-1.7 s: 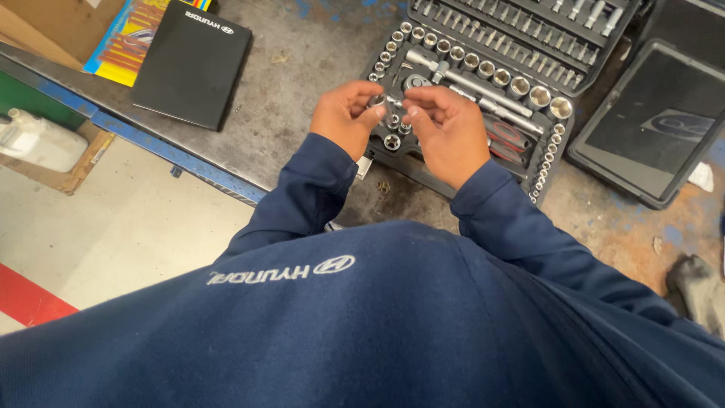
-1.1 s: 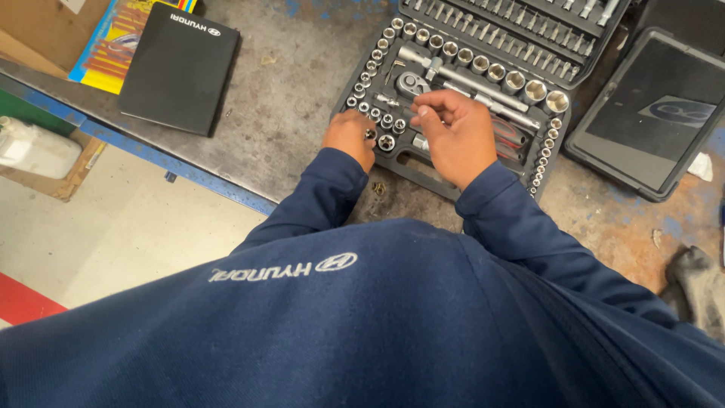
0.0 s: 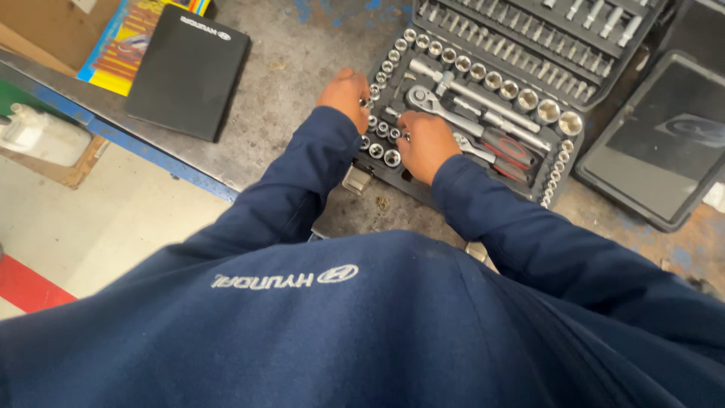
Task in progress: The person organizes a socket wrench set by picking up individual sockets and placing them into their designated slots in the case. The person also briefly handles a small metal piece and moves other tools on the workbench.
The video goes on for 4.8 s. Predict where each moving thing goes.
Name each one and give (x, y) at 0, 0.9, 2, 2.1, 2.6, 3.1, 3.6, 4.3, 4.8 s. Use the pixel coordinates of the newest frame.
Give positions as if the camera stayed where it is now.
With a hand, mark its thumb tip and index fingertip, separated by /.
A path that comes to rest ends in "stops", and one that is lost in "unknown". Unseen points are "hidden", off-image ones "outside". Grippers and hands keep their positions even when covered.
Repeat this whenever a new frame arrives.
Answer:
small chrome socket: (364, 102) hidden (317, 125) (325, 142) (330, 149) (354, 147) (356, 146) (351, 150) (336, 154)
small chrome socket: (372, 121) (368, 124) (328, 126) hidden hidden hidden hidden hidden hidden
small chrome socket: (383, 128) (383, 128) (383, 128) (383, 128) (378, 128) (379, 115) (385, 114) (393, 117) (390, 124)
small chrome socket: (394, 134) (390, 136) (422, 139) hidden hidden hidden hidden hidden hidden
left hand: (362, 110)/(362, 101) (366, 136)/(366, 122) (310, 87)/(319, 113) (313, 88)/(322, 118) (337, 109)/(342, 124) (362, 113)/(372, 119) (368, 111)/(374, 113) (359, 112)/(358, 118) (343, 126)/(343, 132)
right hand: (400, 140)/(400, 124) (383, 151)/(392, 138) (421, 109)/(417, 132) (392, 121)/(403, 133) (383, 135)/(379, 125) (390, 119)/(386, 111) (400, 108)/(390, 102) (407, 110)/(399, 103) (395, 131)/(390, 120)

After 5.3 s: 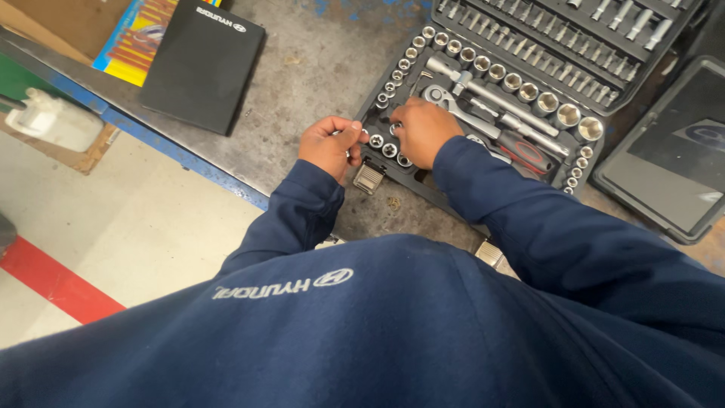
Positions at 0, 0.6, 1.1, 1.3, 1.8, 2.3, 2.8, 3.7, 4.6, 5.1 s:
small chrome socket: (361, 141) (372, 128) (359, 124) (354, 116) (364, 121) (366, 123) (356, 130) (356, 138) (370, 139) (388, 127)
small chrome socket: hidden (425, 98) (399, 110) (398, 100) (405, 107) (409, 106) (421, 131) (412, 143) (416, 148) (416, 148)
small chrome socket: hidden (427, 120) (427, 133) hidden hidden hidden hidden hidden (442, 124) (430, 108)
left hand: (358, 123)/(357, 129) (407, 136)/(402, 119) (395, 114)/(392, 89) (392, 113)/(388, 92) (400, 121)/(397, 92) (402, 122)/(398, 103) (385, 129)/(383, 125) (385, 135)/(384, 131) (399, 136)/(398, 131) (426, 127)/(421, 103)
right hand: (401, 132)/(397, 123) (447, 86)/(424, 92) (425, 82)/(413, 107) (420, 111)/(409, 91) (429, 98)/(419, 98) (425, 103)/(418, 92) (424, 139)/(427, 126) (413, 151)/(411, 138) (457, 118)/(439, 100) (448, 109)/(444, 79)

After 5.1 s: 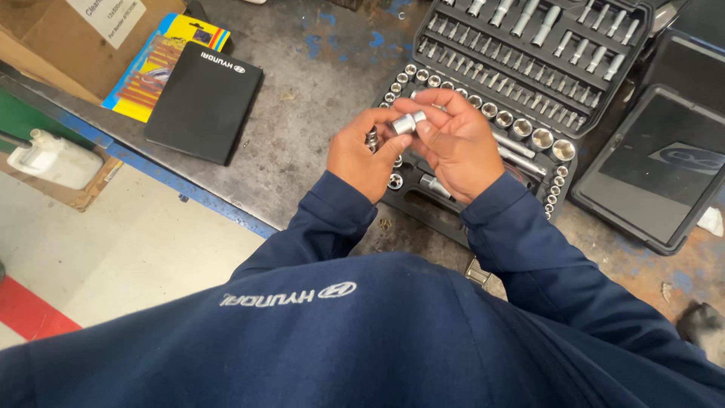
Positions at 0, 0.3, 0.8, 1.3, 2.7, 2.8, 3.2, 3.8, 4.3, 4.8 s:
small chrome socket: (372, 139) (372, 140) (359, 139) (357, 142) (387, 116) (393, 109) (388, 114) (389, 113) (389, 116) (386, 119)
small chrome socket: (408, 122) (411, 126) (414, 151) (411, 164) stops
left hand: (405, 139)/(400, 118) (404, 139)/(398, 115) (387, 147)/(381, 128) (385, 147)/(380, 133) (381, 140)/(370, 100) (375, 131)/(371, 99) (376, 118)/(377, 97) (377, 120)/(377, 112) (379, 126)/(384, 106) (378, 125)/(383, 105)
right hand: (423, 123)/(418, 98) (424, 123)/(415, 109) (417, 163)/(417, 149) (415, 171)/(407, 163) (394, 137)/(390, 98) (398, 134)/(395, 94) (402, 128)/(392, 100) (404, 127)/(390, 113) (404, 126)/(391, 115) (394, 141)/(396, 112)

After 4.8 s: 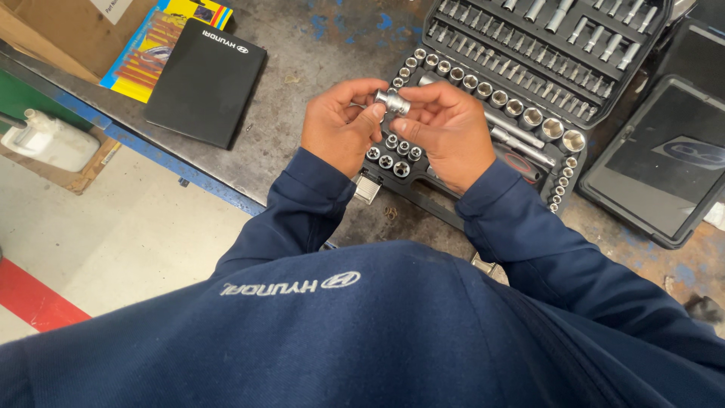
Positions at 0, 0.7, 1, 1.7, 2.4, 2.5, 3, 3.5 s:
small chrome socket: (393, 102) (339, 101) (368, 114) (377, 120) (378, 123) (378, 123) hidden hidden
small chrome socket: hidden hidden hidden hidden (334, 140) (339, 136) (381, 141) (398, 119)
left hand: (383, 109)/(388, 88) (332, 107)/(330, 95) (358, 117)/(358, 108) (370, 127)/(369, 119) (322, 97)/(335, 107) (326, 106)/(338, 109) (379, 144)/(378, 114) (378, 142)/(375, 110)
right hand: (399, 125)/(402, 95) (440, 125)/(439, 117) (429, 128)/(427, 123) (427, 139)/(425, 136) (421, 138)/(420, 131) (409, 145)/(408, 134) (386, 158)/(382, 136) (405, 129)/(397, 100)

